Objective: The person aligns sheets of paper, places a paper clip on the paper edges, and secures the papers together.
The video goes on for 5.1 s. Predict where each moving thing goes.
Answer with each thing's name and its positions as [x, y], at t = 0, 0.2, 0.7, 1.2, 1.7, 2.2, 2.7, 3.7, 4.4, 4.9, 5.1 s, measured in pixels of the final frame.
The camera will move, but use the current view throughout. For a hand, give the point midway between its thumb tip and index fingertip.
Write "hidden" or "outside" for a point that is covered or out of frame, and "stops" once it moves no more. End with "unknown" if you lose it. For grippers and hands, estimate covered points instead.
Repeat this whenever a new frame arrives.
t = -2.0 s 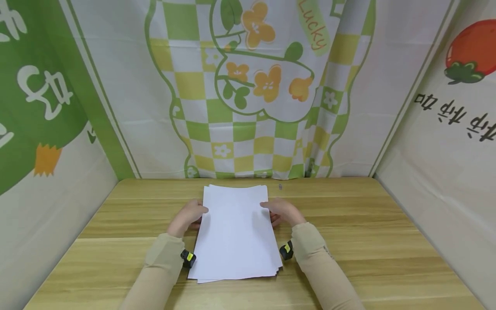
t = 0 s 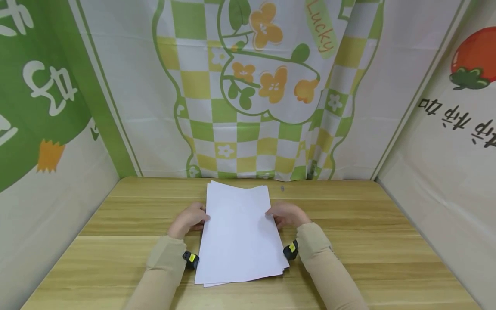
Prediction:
stack of white paper sheets: [240, 231] [240, 231] [240, 230] [240, 228] [241, 226] [242, 224] [241, 220] [243, 208] [244, 200] [244, 195] [244, 192]
left hand: [202, 216] [203, 216] [203, 216] [204, 213] [205, 209] [205, 206] [205, 202] [204, 193] [204, 188] [205, 184] [204, 183]
right hand: [260, 214] [261, 216] [260, 217] [261, 214] [263, 213] [265, 209] [266, 205] [267, 195] [270, 187] [271, 183] [271, 182]

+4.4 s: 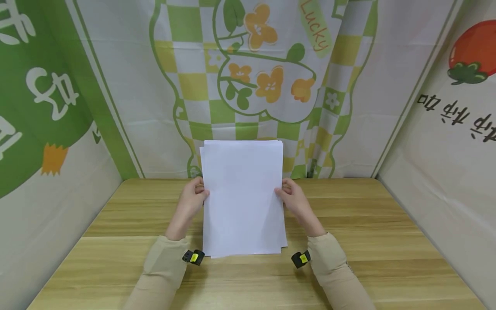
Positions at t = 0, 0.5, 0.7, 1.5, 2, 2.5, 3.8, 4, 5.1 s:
stack of white paper sheets: [243, 199] [243, 194] [243, 192] [244, 183] stops
left hand: [203, 188] [204, 184] [203, 183] [204, 177] stops
right hand: [269, 186] [270, 182] [270, 181] [272, 176] [272, 176] [271, 177] [270, 177] [269, 178] [269, 185]

